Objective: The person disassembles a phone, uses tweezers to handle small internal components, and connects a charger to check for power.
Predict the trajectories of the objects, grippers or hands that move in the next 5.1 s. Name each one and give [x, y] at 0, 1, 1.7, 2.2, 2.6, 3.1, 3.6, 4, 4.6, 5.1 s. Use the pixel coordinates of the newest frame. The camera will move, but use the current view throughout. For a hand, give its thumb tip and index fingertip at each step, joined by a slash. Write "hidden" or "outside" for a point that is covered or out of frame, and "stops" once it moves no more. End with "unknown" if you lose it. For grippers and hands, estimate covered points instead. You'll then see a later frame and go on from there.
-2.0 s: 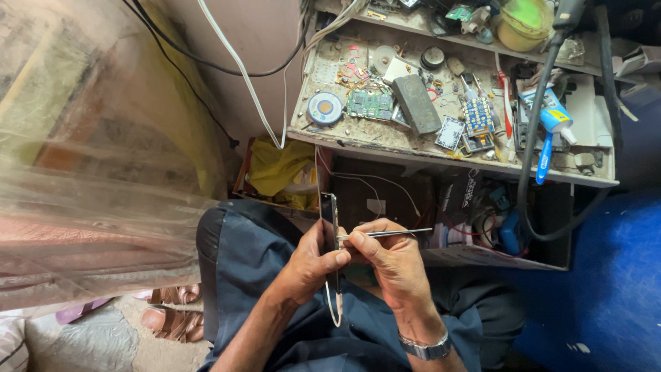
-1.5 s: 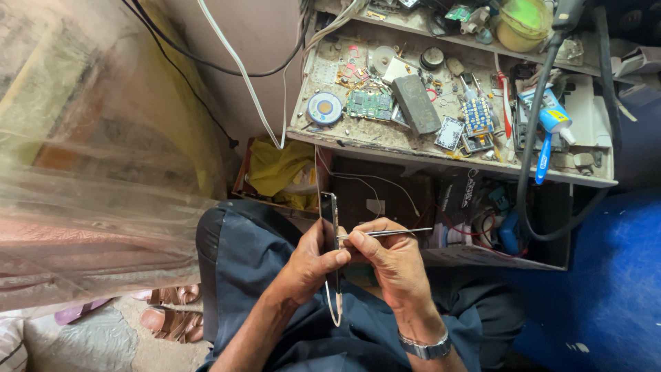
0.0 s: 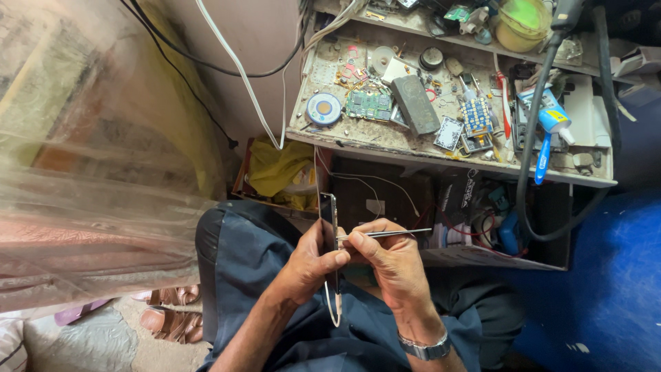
opened black smartphone: [330, 240] [335, 232] [332, 232] [329, 232] [329, 234] [328, 234] [328, 234] [328, 235] [330, 234] [316, 242]
metal tweezers: [390, 232] [396, 233] [395, 234] [393, 233] [394, 233] [393, 233] [392, 233] [392, 234] [394, 233] [410, 231]
thin white charging cable: [336, 318] [338, 321] [341, 318] [341, 314] [342, 315] [341, 316] [341, 316] [341, 316] [341, 316] [323, 332]
left hand: [343, 255]/[339, 237] [344, 240]/[346, 227] [349, 244]/[344, 229] [350, 249]/[339, 231] [349, 249]/[339, 231] [348, 250]/[338, 232] [348, 250]/[338, 232] [349, 250]/[338, 234] [350, 250]/[340, 233] [309, 266]/[331, 240]
right hand: [358, 237]/[355, 235] [366, 230]/[363, 226] [359, 232]/[359, 227] [359, 232]/[359, 228] [358, 233]/[358, 230] [357, 235]/[357, 231] [356, 235]/[356, 231] [357, 234]/[357, 230] [358, 232]/[357, 231] [383, 232]/[379, 226]

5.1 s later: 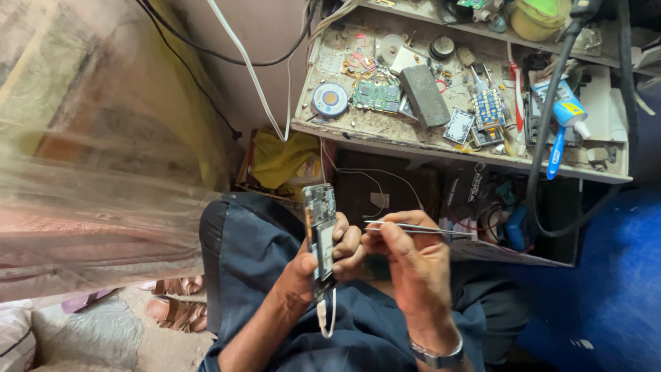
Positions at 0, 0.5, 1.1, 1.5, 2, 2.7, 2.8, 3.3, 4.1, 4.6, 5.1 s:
opened black smartphone: [321, 238] [319, 249] [314, 250] [313, 249] [313, 246] [315, 244] [320, 243] [329, 236] [340, 200] [338, 201] [331, 202]
metal tweezers: [417, 227] [423, 230] [419, 231] [418, 231] [417, 230] [430, 217] [463, 188] [461, 97] [460, 104] stops
flat white phone battery: [326, 248] [322, 262] [315, 262] [315, 261] [316, 260] [318, 258] [322, 255] [333, 245] [349, 208] [347, 208] [341, 208]
thin white charging cable: [326, 329] [303, 340] [300, 336] [300, 335] [297, 334] [299, 329] [306, 326] [312, 307] [350, 252] [347, 257] [346, 259]
left hand: [314, 261]/[336, 236] [299, 279]/[333, 250] [293, 279]/[327, 250] [292, 277]/[327, 249] [294, 274]/[327, 247] [298, 272]/[330, 245] [304, 270]/[334, 244] [312, 248]/[362, 218] [354, 206]/[357, 169] [352, 205]/[353, 167] [347, 205]/[342, 165]
right hand: [390, 228]/[385, 222] [399, 229]/[396, 223] [396, 231]/[393, 225] [394, 230]/[391, 224] [393, 230]/[390, 224] [409, 208]/[400, 206] [426, 182]/[421, 179] [456, 119]/[481, 106] [344, 261]/[352, 256] stops

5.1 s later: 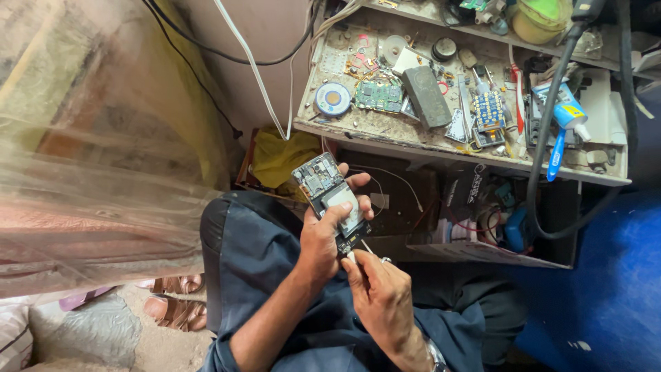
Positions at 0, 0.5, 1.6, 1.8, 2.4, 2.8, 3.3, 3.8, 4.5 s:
opened black smartphone: [332, 203] [304, 194] [340, 217] [346, 226] [358, 234] [363, 233] [366, 232] [365, 236] [367, 238]
flat white phone battery: [342, 209] [314, 206] [427, 196] [484, 132] [461, 113] stops
thin white charging cable: [352, 257] [363, 239] [329, 170] stops
left hand: [348, 206]/[343, 166] [316, 202]/[326, 164] [345, 210]/[360, 203] [350, 219]/[357, 213] [364, 231]/[356, 209] [349, 212]/[342, 199] [353, 213]/[347, 209] stops
right hand: [343, 261]/[353, 256] [370, 246]/[378, 232] [431, 201]/[430, 201] [477, 140]/[494, 133] [399, 179]/[412, 165] [380, 215]/[381, 199] [374, 229]/[379, 209] [367, 236]/[375, 215] [368, 238]/[378, 217]

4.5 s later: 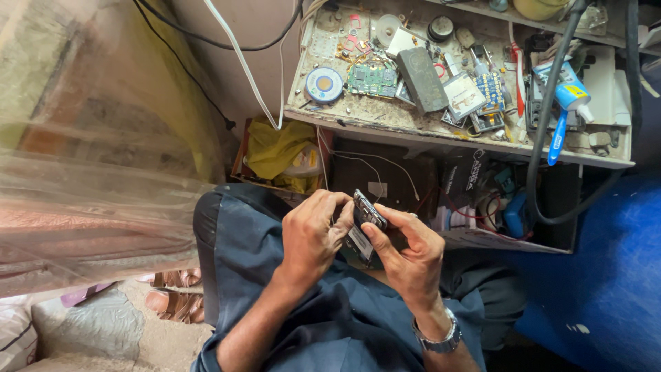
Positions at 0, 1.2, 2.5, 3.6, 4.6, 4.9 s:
opened black smartphone: [365, 227] [367, 227] [361, 261] [362, 262] [356, 252] [358, 260]
left hand: [352, 207]/[347, 203] [352, 207]/[350, 201] [341, 228]/[344, 234] [338, 230]/[345, 235] [340, 229]/[340, 222] [336, 229]/[345, 232]
right hand: [366, 227]/[376, 206] [378, 222]/[384, 204] [376, 233]/[371, 220] stops

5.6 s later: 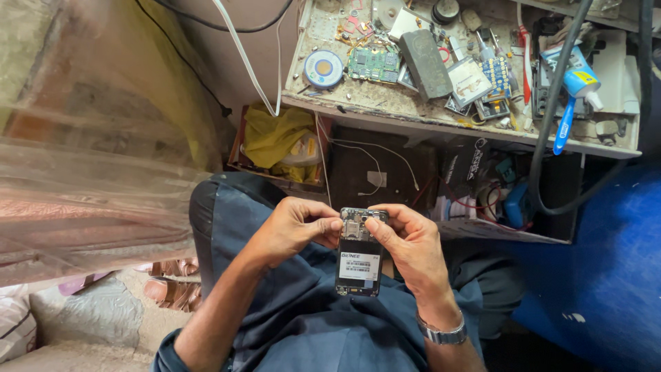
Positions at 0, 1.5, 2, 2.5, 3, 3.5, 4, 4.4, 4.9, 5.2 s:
opened black smartphone: [360, 251] [373, 235] [373, 236] [367, 234] [361, 223] [362, 223] [365, 236] [394, 255] [405, 260] [410, 263]
white power cord: [243, 52] [243, 52] [243, 52] [243, 52] [243, 52] [243, 52] [243, 52] [243, 52] [243, 52] outside
left hand: [338, 222]/[345, 226] [351, 220]/[362, 213] [357, 227]/[365, 218] [360, 233]/[363, 219] [346, 215]/[347, 206] [348, 213]/[348, 206] [353, 221]/[353, 215] [293, 145]/[287, 122] unknown
right hand: [371, 224]/[367, 212] [393, 202]/[380, 195] [390, 201]/[374, 193] [390, 203]/[376, 196] [386, 208]/[384, 199] [386, 210]/[386, 199] [372, 224]/[377, 193] [414, 230]/[410, 214] unknown

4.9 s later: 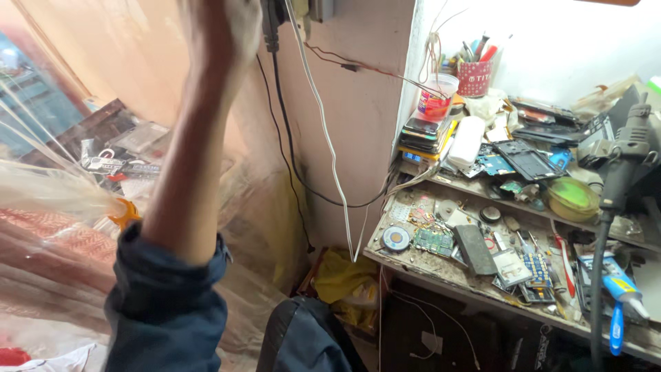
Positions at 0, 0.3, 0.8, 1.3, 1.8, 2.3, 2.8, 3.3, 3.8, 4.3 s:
white power cord: [325, 132] [341, 135] [328, 143] [295, 159] [323, 251] [346, 282] stops
thin black cord with plug: [285, 160] [285, 160] [285, 160] [285, 160] [285, 160] [313, 186] [317, 190] [286, 202] [283, 197] [271, 200]
left hand: [249, 25]/[247, 20] [276, 56]/[277, 50] [376, 186]/[382, 182] [367, 221]/[378, 216] [313, 221]/[325, 211] [300, 197]/[291, 182] [316, 187]/[309, 184] [303, 259]/[301, 256] [265, 234]/[271, 236] [283, 265]/[283, 258]

